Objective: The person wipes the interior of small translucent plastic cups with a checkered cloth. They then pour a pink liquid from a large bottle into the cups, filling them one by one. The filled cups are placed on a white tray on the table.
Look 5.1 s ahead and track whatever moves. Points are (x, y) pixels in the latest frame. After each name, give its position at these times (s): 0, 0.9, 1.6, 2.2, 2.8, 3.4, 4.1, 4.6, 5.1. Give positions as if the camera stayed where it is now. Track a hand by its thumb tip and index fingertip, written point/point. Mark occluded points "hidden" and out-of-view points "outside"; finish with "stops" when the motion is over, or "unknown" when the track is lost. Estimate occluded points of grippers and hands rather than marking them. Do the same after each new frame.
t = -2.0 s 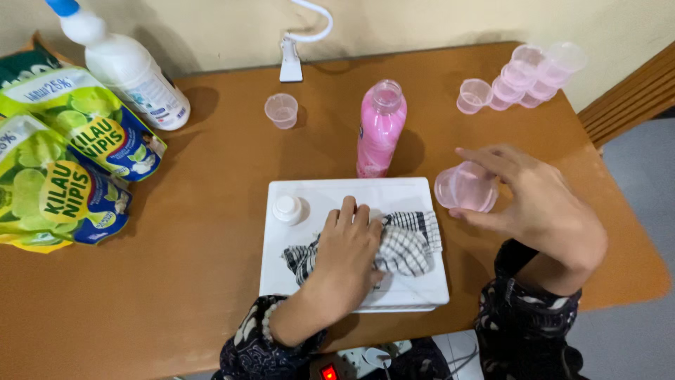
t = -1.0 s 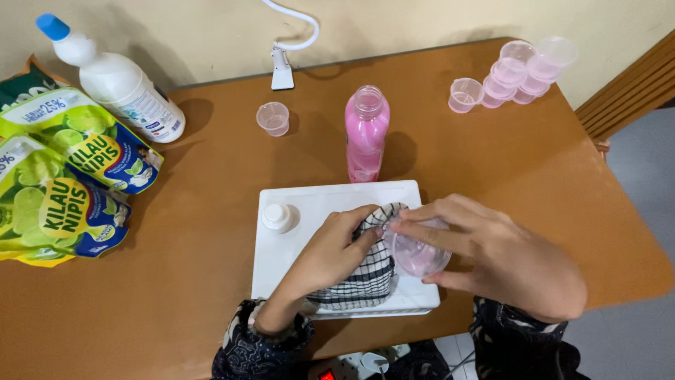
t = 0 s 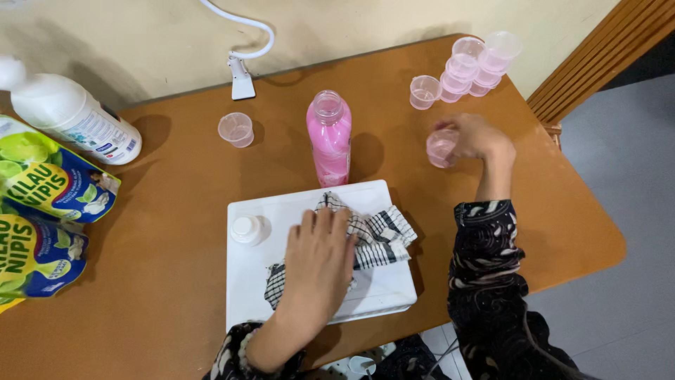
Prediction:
translucent plastic cup: (443, 148) (345, 237) (332, 251) (332, 251) (320, 252) (322, 249) (328, 249) (338, 247) (343, 245)
black and white checkered cloth: (359, 239) (259, 352) (297, 326) (486, 213) (398, 290) (408, 291) (409, 315) (412, 305) (402, 281)
left hand: (351, 241)/(342, 213) (249, 323)/(259, 314) (281, 275)/(281, 261) (347, 270)/(323, 189) (341, 270)/(321, 180) (344, 267)/(330, 188) (341, 270)/(334, 190) (347, 274)/(336, 194) (348, 273)/(338, 194)
right hand: (449, 165)/(436, 129) (367, 255)/(317, 226) (321, 301)/(298, 251) (506, 155)/(514, 142) (336, 241)/(324, 230) (363, 253)/(334, 256) (367, 245)/(338, 230) (384, 245)/(357, 242) (392, 232)/(351, 220)

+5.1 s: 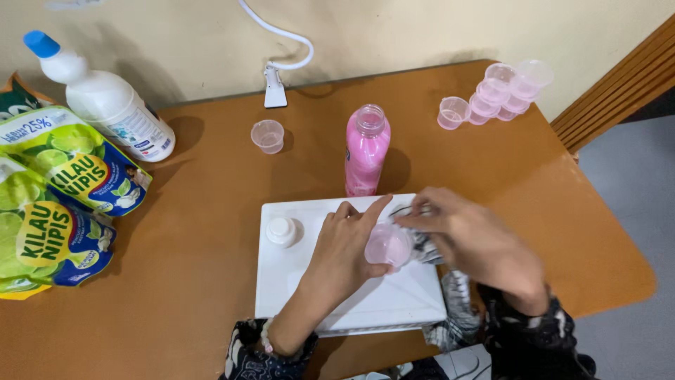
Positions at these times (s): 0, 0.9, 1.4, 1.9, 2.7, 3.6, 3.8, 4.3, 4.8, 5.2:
translucent plastic cup: (388, 246) (386, 243) (378, 241) (390, 241) (381, 243) (391, 244) (395, 253) (406, 256) (385, 258) (381, 249)
black and white checkered cloth: (448, 285) (456, 300) (454, 307) (458, 309) (460, 304) (448, 274) (457, 280) (486, 241) (428, 230) (416, 247)
left hand: (389, 274)/(386, 195) (394, 274)/(387, 199) (394, 270)/(392, 203) (399, 271)/(399, 207) (399, 271)/(390, 199) (382, 271)/(382, 190) (367, 241)/(368, 184) (399, 267)/(389, 240) (363, 255)/(376, 235) (373, 264)/(373, 242)
right hand: (439, 236)/(399, 221) (428, 269)/(397, 263) (404, 262)/(382, 249) (411, 233)/(411, 229) (394, 234)/(385, 224) (408, 237)/(412, 220) (418, 250)/(422, 229) (475, 187)/(466, 174) (403, 260)/(396, 250) (400, 249)/(393, 215)

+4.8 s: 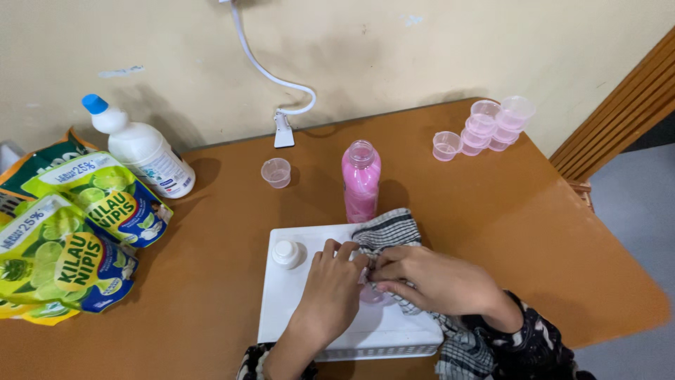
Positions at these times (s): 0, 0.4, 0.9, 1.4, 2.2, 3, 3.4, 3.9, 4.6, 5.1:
black and white checkered cloth: (406, 259) (399, 276) (406, 285) (406, 291) (402, 287) (411, 296) (410, 283) (409, 289) (409, 293) (411, 281)
left hand: (351, 286)/(363, 266) (362, 294)/(361, 273) (359, 298)/(359, 275) (375, 303)/(355, 266) (377, 310)/(360, 248) (382, 311)/(365, 269) (385, 312)/(368, 262) (382, 314)/(365, 251) (382, 315)/(365, 256) (361, 317)/(363, 262)
right hand: (384, 288)/(379, 278) (384, 278)/(377, 246) (374, 261)/(370, 250) (366, 261)/(351, 246) (372, 263)/(362, 255) (388, 293)/(385, 259) (379, 270)/(378, 253) (381, 263)/(371, 257) (382, 268)/(366, 259) (387, 262)/(381, 246)

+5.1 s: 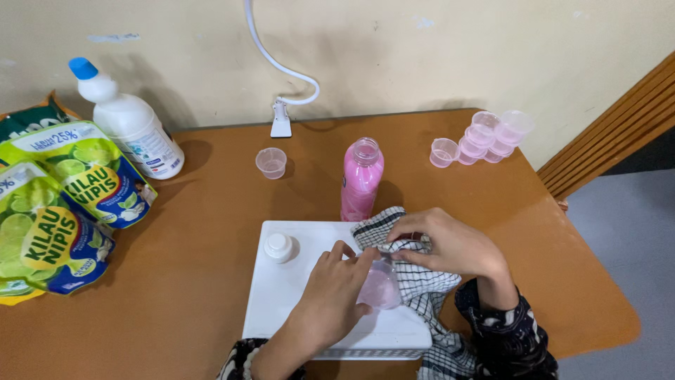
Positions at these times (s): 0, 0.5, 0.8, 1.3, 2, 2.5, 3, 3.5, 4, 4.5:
translucent plastic cup: (380, 285) (369, 276) (373, 281) (368, 288) (374, 296) (383, 300) (377, 299) (378, 304) (378, 299) (377, 293)
black and white checkered cloth: (420, 280) (399, 267) (406, 275) (397, 272) (392, 277) (392, 275) (380, 256) (374, 267) (384, 271) (380, 267)
left hand: (366, 312)/(372, 257) (374, 296)/(368, 226) (376, 301)/(378, 227) (369, 306)/(365, 232) (366, 284)/(359, 266) (374, 301)/(363, 269) (356, 284)/(364, 266) (363, 277)/(363, 273) (354, 279)/(356, 263) (351, 263)/(345, 258)
right hand: (397, 259)/(391, 242) (379, 293)/(370, 261) (387, 296)/(369, 270) (395, 305)/(367, 285) (403, 306)/(388, 289) (411, 301)/(398, 290) (398, 291)/(385, 276) (377, 324)/(374, 290) (392, 321)/(378, 310) (411, 297)/(391, 281)

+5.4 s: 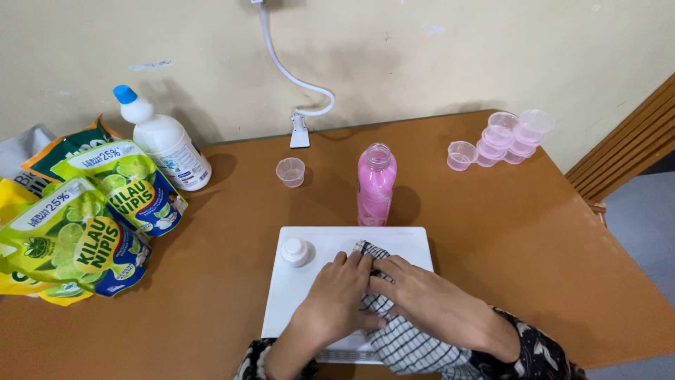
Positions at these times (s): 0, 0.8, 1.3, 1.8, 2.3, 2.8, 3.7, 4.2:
translucent plastic cup: hidden (425, 296) (420, 295) (439, 277) (424, 278) (398, 279) (330, 282) (318, 258)
black and white checkered cloth: (399, 329) (401, 325) (418, 325) (420, 317) (415, 323) (412, 322) (328, 308) (306, 300)
left hand: (380, 329)/(367, 261) (390, 334)/(376, 258) (401, 309)/(386, 259) (402, 297)/(398, 265) (401, 291)/(399, 273) (402, 274)/(393, 261) (322, 303)/(335, 244) (308, 271)/(310, 219)
right hand: (399, 314)/(372, 287) (413, 309)/(414, 291) (419, 312)/(419, 297) (436, 287)/(437, 275) (424, 283)/(423, 265) (402, 265)/(381, 216) (367, 245)/(354, 225) (343, 291)/(342, 230)

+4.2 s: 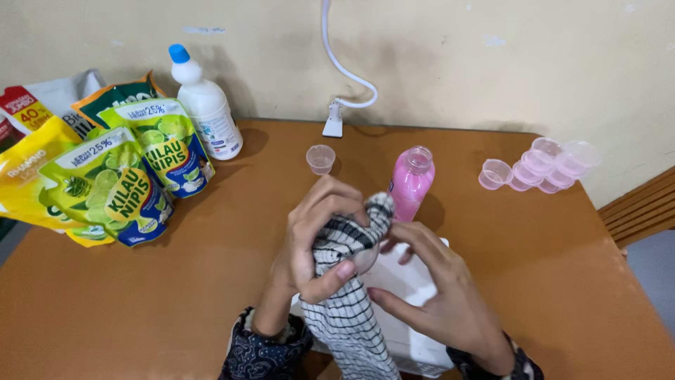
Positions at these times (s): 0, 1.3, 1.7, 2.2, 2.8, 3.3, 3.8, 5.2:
translucent plastic cup: (362, 256) (388, 230) (388, 215) (386, 220) (388, 227) (396, 238) (414, 244) (449, 212)
black and white checkered cloth: (344, 296) (343, 284) (358, 291) (362, 315) (360, 294) (364, 295) (362, 313) (384, 252)
left hand: (351, 267)/(359, 216) (295, 191)/(307, 185) (316, 215)/(354, 179) (426, 247)/(373, 175) (393, 244)/(372, 170) (383, 249)/(389, 215) (424, 282)/(394, 229) (423, 255)/(367, 218)
right hand: (375, 293)/(386, 233) (406, 275)/(381, 206) (385, 254)/(390, 197) (396, 258)/(397, 223) (415, 229)/(421, 186) (463, 199)/(440, 183) (435, 199)/(420, 195) (428, 247)/(463, 181)

